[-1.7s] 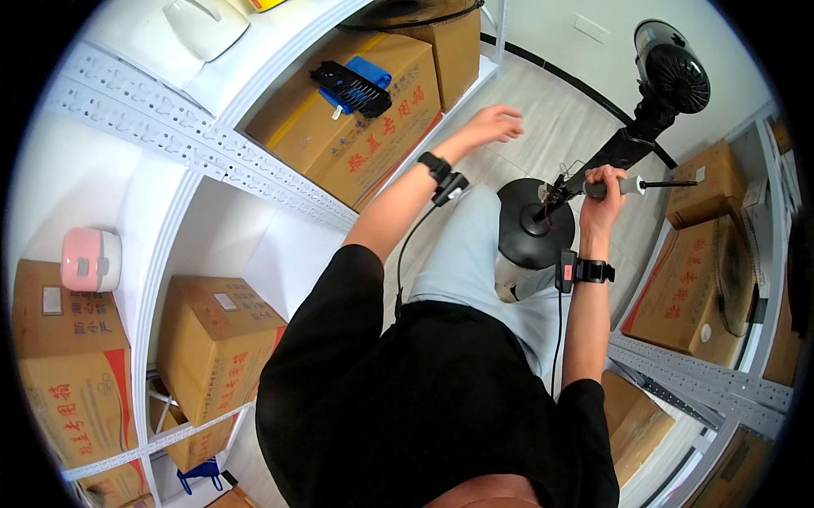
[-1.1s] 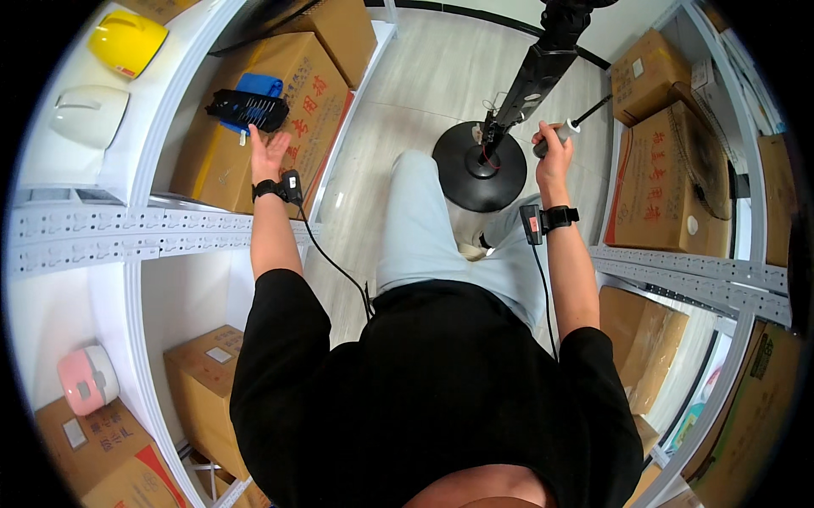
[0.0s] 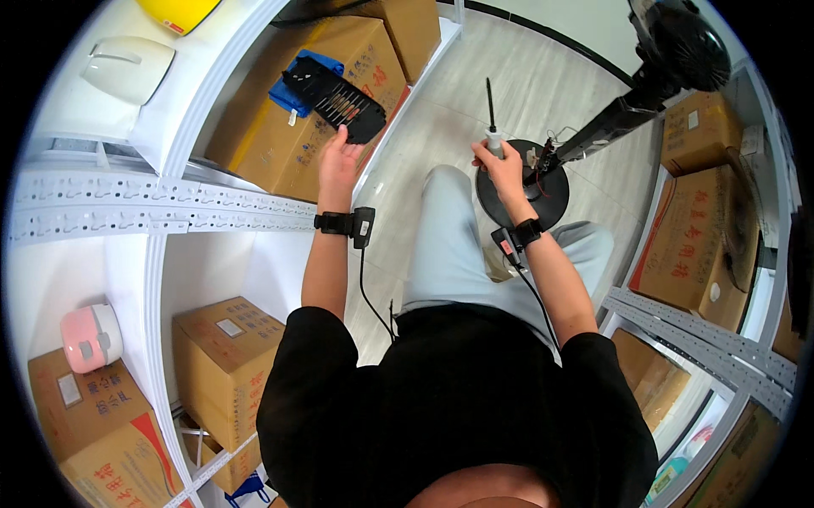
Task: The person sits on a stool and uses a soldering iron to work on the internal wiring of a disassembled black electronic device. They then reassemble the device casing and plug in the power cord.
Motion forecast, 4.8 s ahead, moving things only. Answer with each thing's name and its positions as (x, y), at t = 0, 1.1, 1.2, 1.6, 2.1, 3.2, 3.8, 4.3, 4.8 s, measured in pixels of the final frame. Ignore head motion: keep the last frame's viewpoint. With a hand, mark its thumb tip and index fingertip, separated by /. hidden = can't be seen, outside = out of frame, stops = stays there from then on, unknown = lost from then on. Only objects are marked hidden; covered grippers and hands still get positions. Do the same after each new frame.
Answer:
gray-handled screwdriver: (493, 138) (554, 182) (548, 184) (528, 187) (512, 148) (542, 121) (541, 152) (528, 136) (532, 139)
black slotted fan control panel cover: (334, 99) (516, 136) (507, 142) (485, 140) (463, 127) (461, 137) (504, 171) (513, 171) (514, 174)
round white timer with red wires: hidden hidden hidden hidden hidden (519, 131) (519, 166) (512, 147) (513, 149)
left hand: (342, 127)/(349, 123) (500, 155)/(509, 156) (488, 140)/(501, 146) (463, 116)/(476, 114) (442, 117)/(446, 108) (438, 116)/(456, 119) (483, 138)/(501, 139) (497, 141)/(514, 145) (506, 145)/(508, 140)
right hand: (475, 146)/(478, 150) (534, 193)/(535, 189) (528, 195)/(529, 191) (512, 197)/(514, 195) (505, 154)/(514, 155) (519, 137)/(524, 123) (520, 174)/(531, 155) (513, 153)/(528, 140) (519, 155)/(533, 140)

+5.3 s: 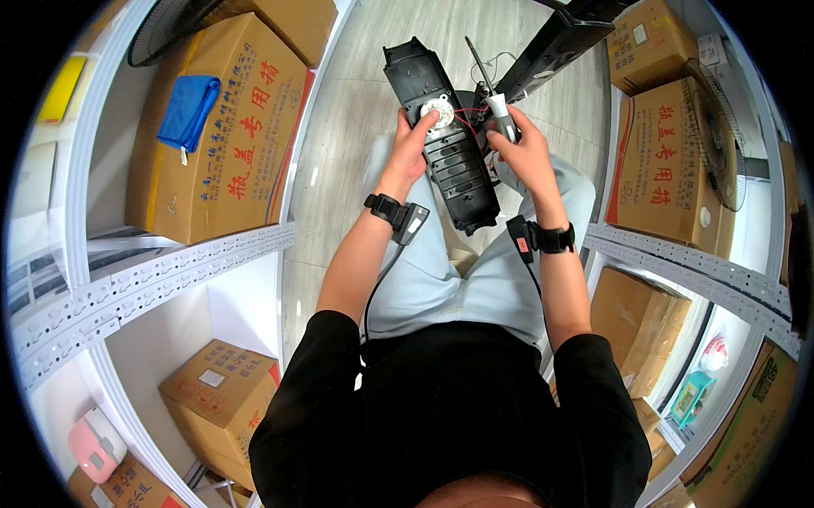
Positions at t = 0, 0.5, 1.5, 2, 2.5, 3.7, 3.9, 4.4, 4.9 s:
gray-handled screwdriver: (497, 105) (472, 100) (486, 127) (492, 133) (493, 136) (496, 143) (482, 144) (461, 134) (448, 121)
right hand: (488, 132)/(495, 112) (490, 128)/(495, 104) (513, 149)/(513, 129) (520, 155)/(519, 135) (519, 158)/(519, 139) (525, 156)/(539, 141) (508, 156)/(524, 139) (476, 140)/(488, 112) (453, 113)/(453, 75)

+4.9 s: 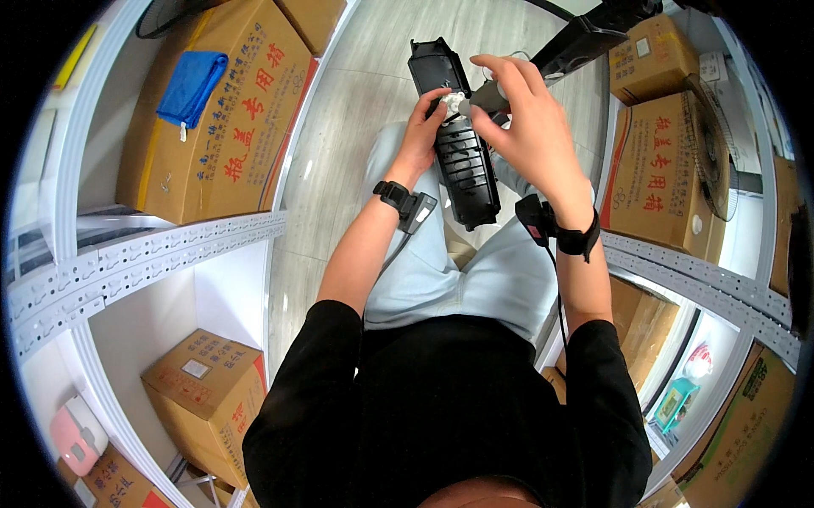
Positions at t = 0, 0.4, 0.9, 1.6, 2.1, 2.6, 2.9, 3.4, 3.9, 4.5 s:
gray-handled screwdriver: (469, 108) (466, 106) (467, 110) (466, 110) (465, 108) (464, 110) (464, 110) (464, 109) (472, 108) (488, 85)
right hand: (474, 101)/(479, 64) (477, 109)/(478, 69) (476, 108)/(476, 68) (474, 107)/(480, 69) (475, 105)/(483, 66) (473, 113)/(484, 75) (470, 112)/(485, 82) (470, 108)/(494, 86) (485, 102)/(511, 81) (485, 89)/(509, 74)

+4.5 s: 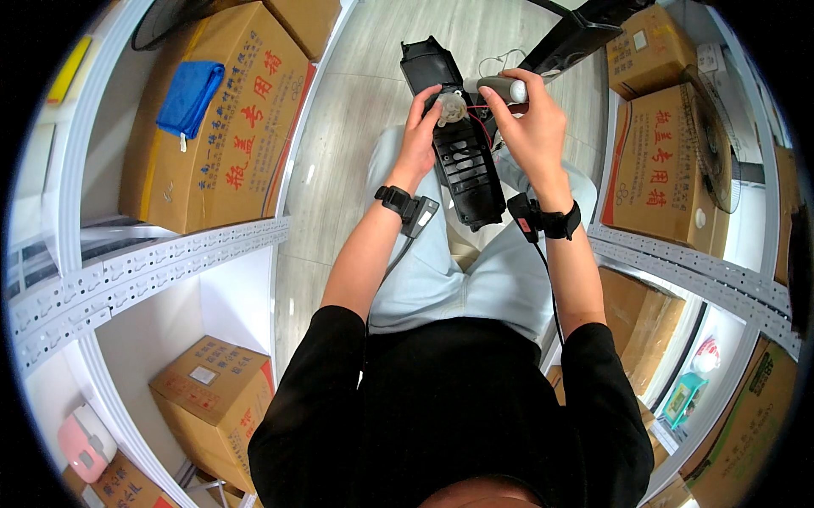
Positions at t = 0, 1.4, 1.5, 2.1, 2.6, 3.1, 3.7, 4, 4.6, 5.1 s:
gray-handled screwdriver: (486, 86) (493, 106) (491, 106) (494, 113) (493, 116) (507, 103) (503, 97) (509, 96) (505, 100) (528, 92)
left hand: (439, 103)/(440, 87) (432, 101)/(442, 100) (431, 101)/(440, 100) (429, 101)/(437, 99) (431, 103)/(438, 100) (447, 107)/(434, 82) (456, 115)/(435, 90) (453, 112)/(433, 90) (451, 112)/(431, 91) (465, 123)/(413, 76)
right hand: (483, 90)/(506, 75) (523, 112)/(544, 98) (523, 113)/(543, 99) (525, 127)/(546, 111) (524, 131)/(543, 114) (534, 122)/(554, 103) (525, 105)/(543, 86) (532, 106)/(552, 89) (525, 108)/(547, 92) (557, 104)/(581, 95)

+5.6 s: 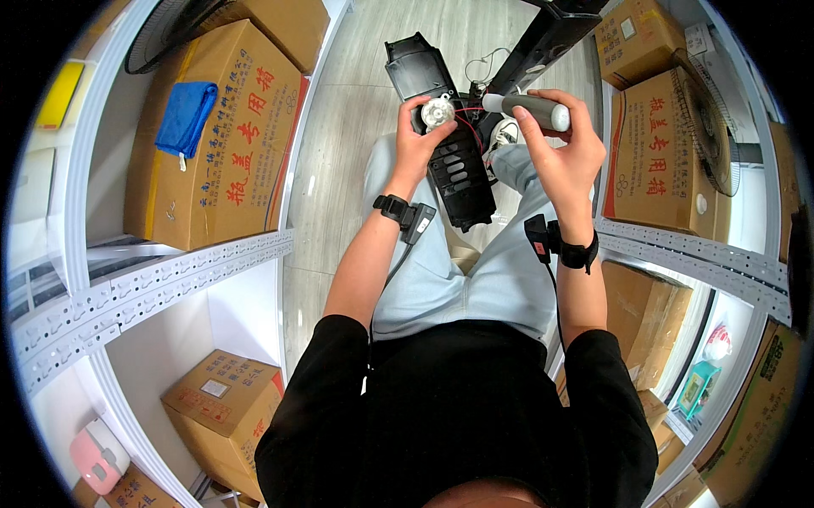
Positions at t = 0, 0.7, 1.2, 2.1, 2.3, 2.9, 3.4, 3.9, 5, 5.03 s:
gray-handled screwdriver: (493, 103) (474, 92) (479, 91) (480, 92) (486, 94) stops
left hand: (455, 127)/(430, 101) (446, 117)/(436, 101) stops
right hand: (517, 109)/(540, 92) (483, 92)/(499, 61) (498, 95)/(512, 59) (500, 95)/(520, 58) (511, 91)/(531, 56) (511, 96)/(524, 64) (511, 93)/(523, 61) (506, 90)/(524, 57) (511, 95)/(523, 59) (513, 94)/(524, 58)

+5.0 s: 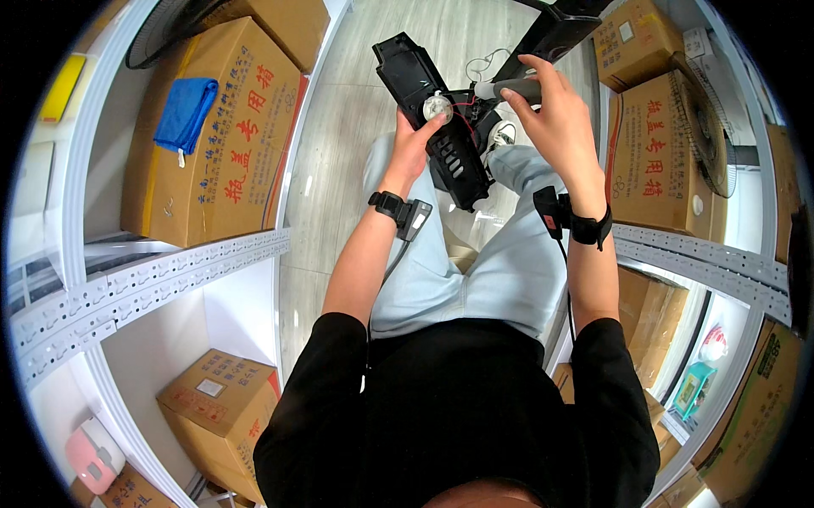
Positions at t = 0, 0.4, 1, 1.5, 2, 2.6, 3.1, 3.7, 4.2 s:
gray-handled screwdriver: (485, 90) (482, 89) (534, 109) (492, 122) (476, 118) (505, 153) (472, 153) (476, 157) (479, 158)
black slotted fan control panel cover: (435, 122) (434, 122) (430, 127) (410, 126) (397, 125) (399, 115) (421, 114) (435, 109) (432, 109)
round white timer with red wires: (436, 108) (436, 108) (420, 103) (389, 101) (380, 99) (386, 91) (407, 87) (425, 86) (422, 87)
black push-button switch assembly: hidden hidden (476, 105) (476, 105) (476, 99) (471, 111) (447, 132) (461, 130) (459, 134)
left hand: (441, 117)/(420, 90) (431, 108)/(420, 90) (408, 102)/(407, 91) (374, 104)/(391, 96) (367, 109)/(375, 100) (375, 102)/(388, 97) (429, 116)/(415, 92) (450, 118)/(443, 99) (446, 117)/(440, 99)
right hand: (510, 93)/(522, 58) (507, 95)/(514, 64) (569, 108)/(589, 93) (481, 126)/(491, 116) (466, 120)/(484, 120) (485, 126)/(481, 123) (459, 159)/(464, 147) (472, 163)/(478, 150) (473, 164)/(479, 146)

